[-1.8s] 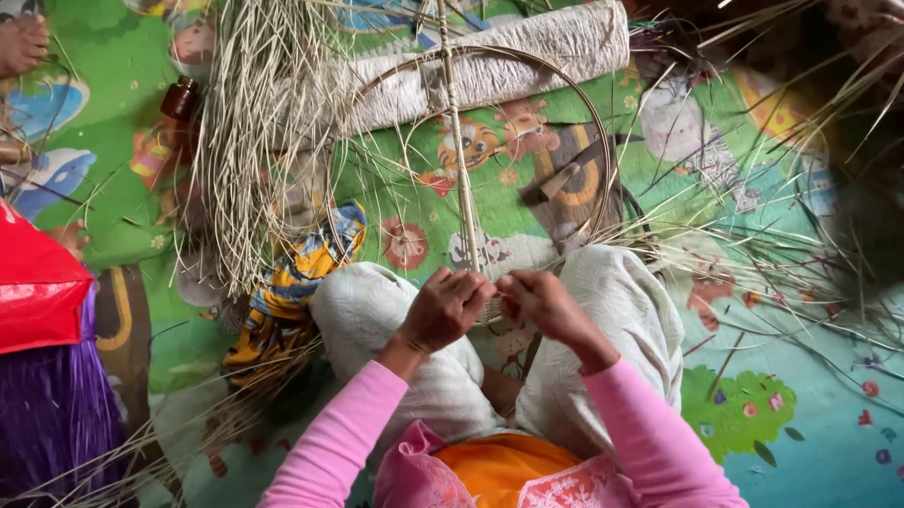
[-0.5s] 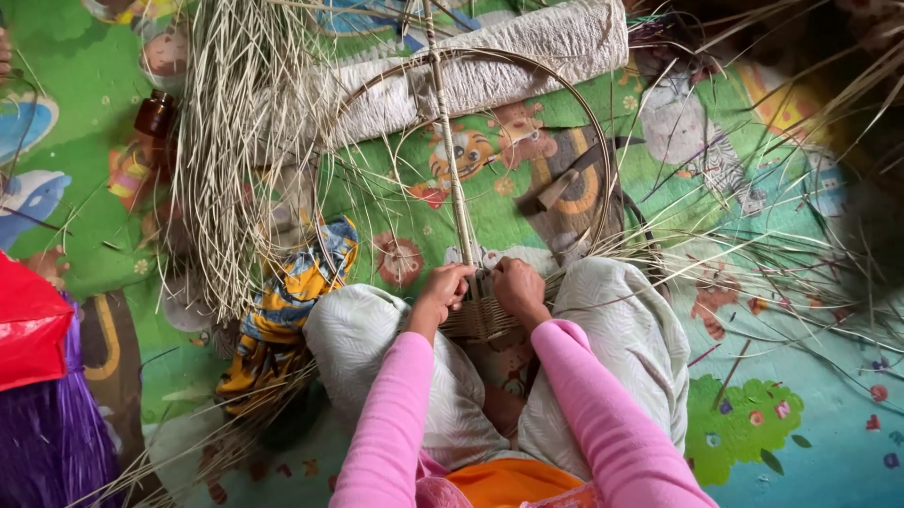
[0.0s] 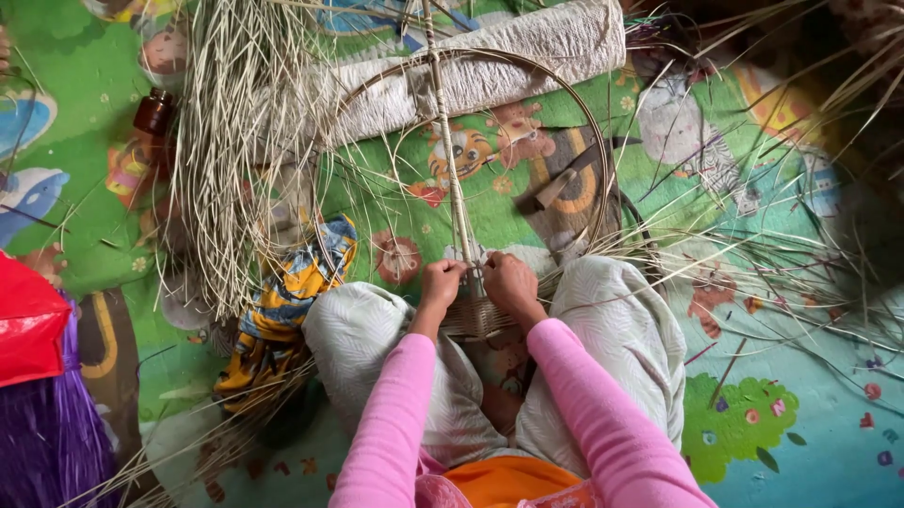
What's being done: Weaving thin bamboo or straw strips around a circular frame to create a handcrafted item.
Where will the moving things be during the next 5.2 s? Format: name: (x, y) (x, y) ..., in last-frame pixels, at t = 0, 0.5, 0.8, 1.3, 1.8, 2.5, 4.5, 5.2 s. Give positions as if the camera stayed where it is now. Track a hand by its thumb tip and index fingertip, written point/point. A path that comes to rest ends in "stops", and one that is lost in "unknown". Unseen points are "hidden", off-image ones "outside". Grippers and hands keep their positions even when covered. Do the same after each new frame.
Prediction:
thin straw strip: (476, 267) (473, 269) (472, 270) (400, 269) (269, 375) (476, 277) (274, 378) (489, 279)
left hand: (466, 266)/(466, 269) (461, 270)/(463, 271) (457, 273)/(459, 274) (255, 276)/(260, 274) outside (447, 284)/(443, 282) (40, 387)/(2, 375) (458, 279)/(437, 258)
right hand: (485, 269)/(487, 269) (473, 270)/(483, 274) (474, 271)/(485, 276) (489, 270)/(499, 273) (488, 282)/(499, 285) (496, 278)/(506, 281) (517, 273)/(524, 281) (525, 273)/(529, 277)

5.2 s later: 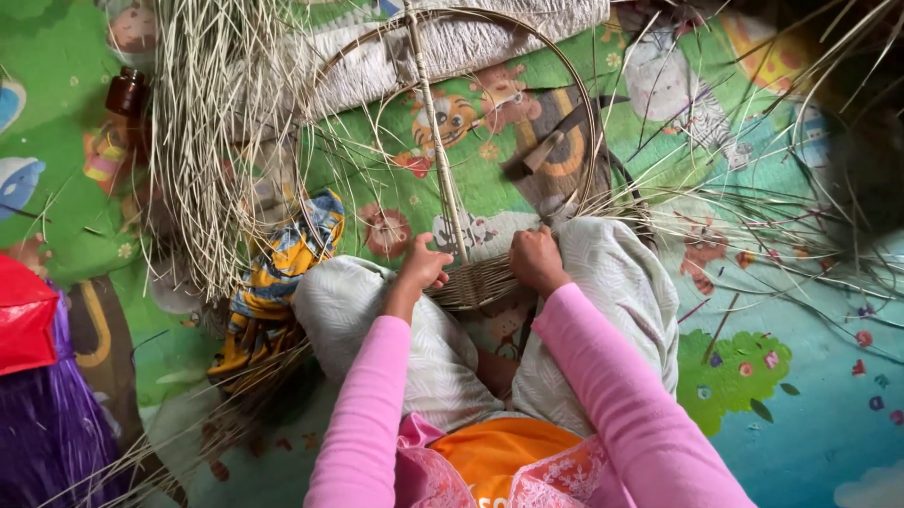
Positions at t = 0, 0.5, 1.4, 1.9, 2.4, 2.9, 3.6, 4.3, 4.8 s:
thin straw strip: (480, 257) (503, 251) (486, 262) (458, 260) (460, 261) hidden hidden hidden hidden
thin straw strip: hidden hidden hidden hidden hidden (363, 179) (346, 211) (406, 252) (454, 263)
left hand: (449, 258)/(427, 237) (446, 258)/(427, 243) (445, 264)/(426, 246) (446, 261)/(435, 249) (443, 268)/(440, 253) (384, 211)/(374, 187) (356, 206)/(354, 207) (271, 270)/(263, 275) (430, 269)/(439, 264)
right hand: (517, 249)/(520, 253) (526, 220)/(523, 206) (515, 254)/(519, 253) (468, 262)/(471, 225) (468, 268)/(466, 229) (495, 258)/(501, 240) (484, 265)/(488, 249) (523, 245)/(520, 240) (466, 273)/(468, 270)

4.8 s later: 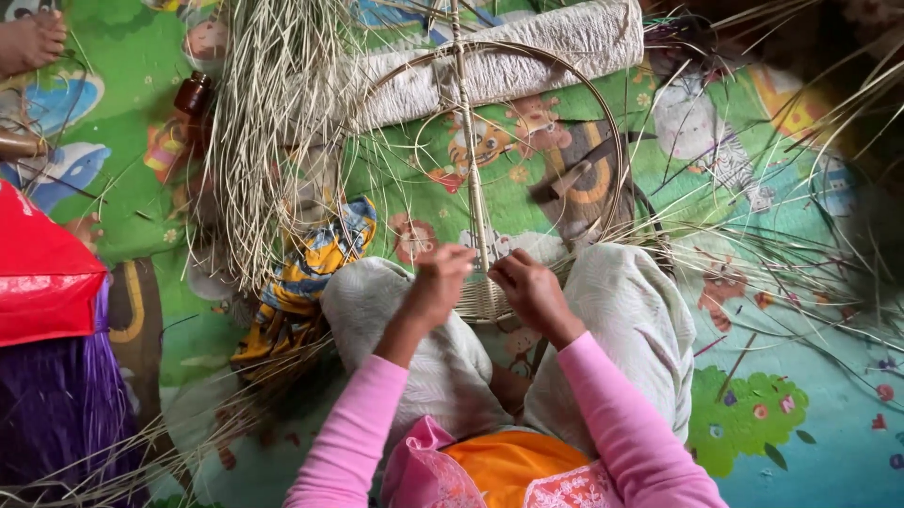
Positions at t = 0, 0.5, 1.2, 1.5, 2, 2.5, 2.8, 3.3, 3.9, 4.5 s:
thin straw strip: (483, 262) (589, 241) (526, 286) (535, 284) (583, 278) (530, 282) (513, 282) (513, 262) (539, 267) (568, 281)
left hand: (460, 266)/(470, 262) (340, 244)/(343, 241) (519, 292)/(519, 295) (528, 296)/(530, 299) (532, 321)/(534, 318) (509, 296)/(505, 302) (511, 291)/(509, 299) (435, 287)/(439, 290) (524, 281)/(535, 275) (538, 327)/(542, 331)
right hand: (493, 274)/(496, 271) (864, 235)/(870, 248) (527, 294)/(529, 292) (539, 285)/(543, 286) (636, 248)/(643, 248) (558, 270)/(554, 254) (521, 286)/(519, 283) (597, 242)/(600, 243) (543, 275)/(543, 274) (599, 246)/(601, 245)

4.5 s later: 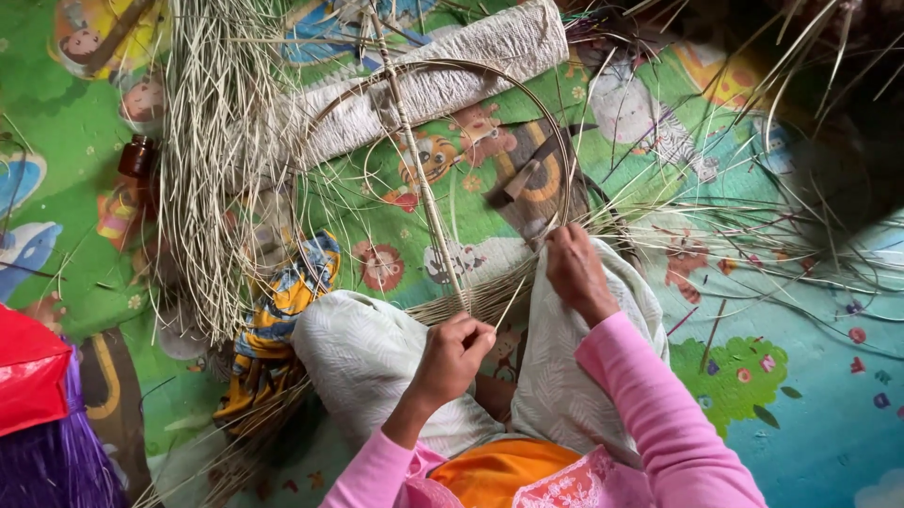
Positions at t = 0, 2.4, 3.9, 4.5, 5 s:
thin straw strip: (520, 285) (574, 255) (511, 306) (519, 269) (587, 233)
left hand: (493, 336)/(497, 339) (405, 280)/(404, 283) (500, 317)/(521, 303) (387, 278)/(385, 284) (454, 275)/(447, 283)
right hand: (547, 245)/(550, 243) (774, 229)/(806, 236) (520, 285)/(527, 298) (709, 227)/(705, 238) (709, 194)/(710, 192)

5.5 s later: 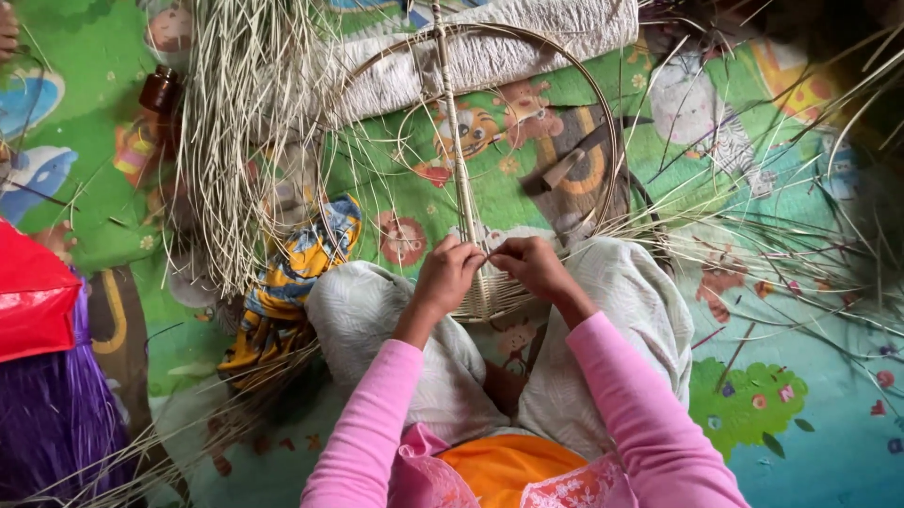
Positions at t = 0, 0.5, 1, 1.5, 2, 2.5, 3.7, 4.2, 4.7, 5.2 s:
left hand: (483, 258)/(480, 259) (461, 247)/(446, 245) (471, 241)/(462, 242) (472, 242)/(465, 240) (467, 263)/(463, 268) (458, 256)/(462, 254) (441, 256)/(444, 258) (450, 255)/(451, 241) (461, 256)/(457, 255) (464, 253)/(459, 256)
right hand: (496, 263)/(493, 260) (513, 253)/(517, 256) (514, 256)/(518, 262) (503, 257)/(507, 259) (495, 256)/(498, 253) (478, 262)/(486, 266) (485, 252)/(492, 253) (501, 256)/(504, 258) stops

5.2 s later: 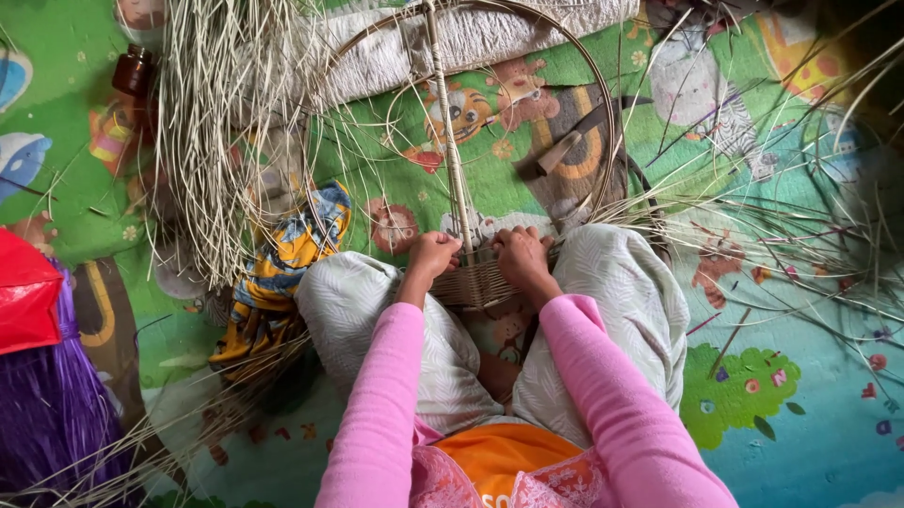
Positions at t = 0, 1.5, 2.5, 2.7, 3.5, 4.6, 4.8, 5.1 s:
left hand: (460, 243)/(454, 246) (471, 259)/(458, 253) (441, 258)/(443, 265) (443, 266)/(437, 269) (439, 267)/(435, 269) (458, 265)/(455, 244) stops
right hand: (492, 246)/(495, 246) (487, 261)/(492, 224) (480, 263)/(483, 229) (478, 263)/(483, 229) (482, 265)/(485, 233) (481, 265)/(481, 229) (482, 266)/(483, 230) (484, 267)/(487, 235)

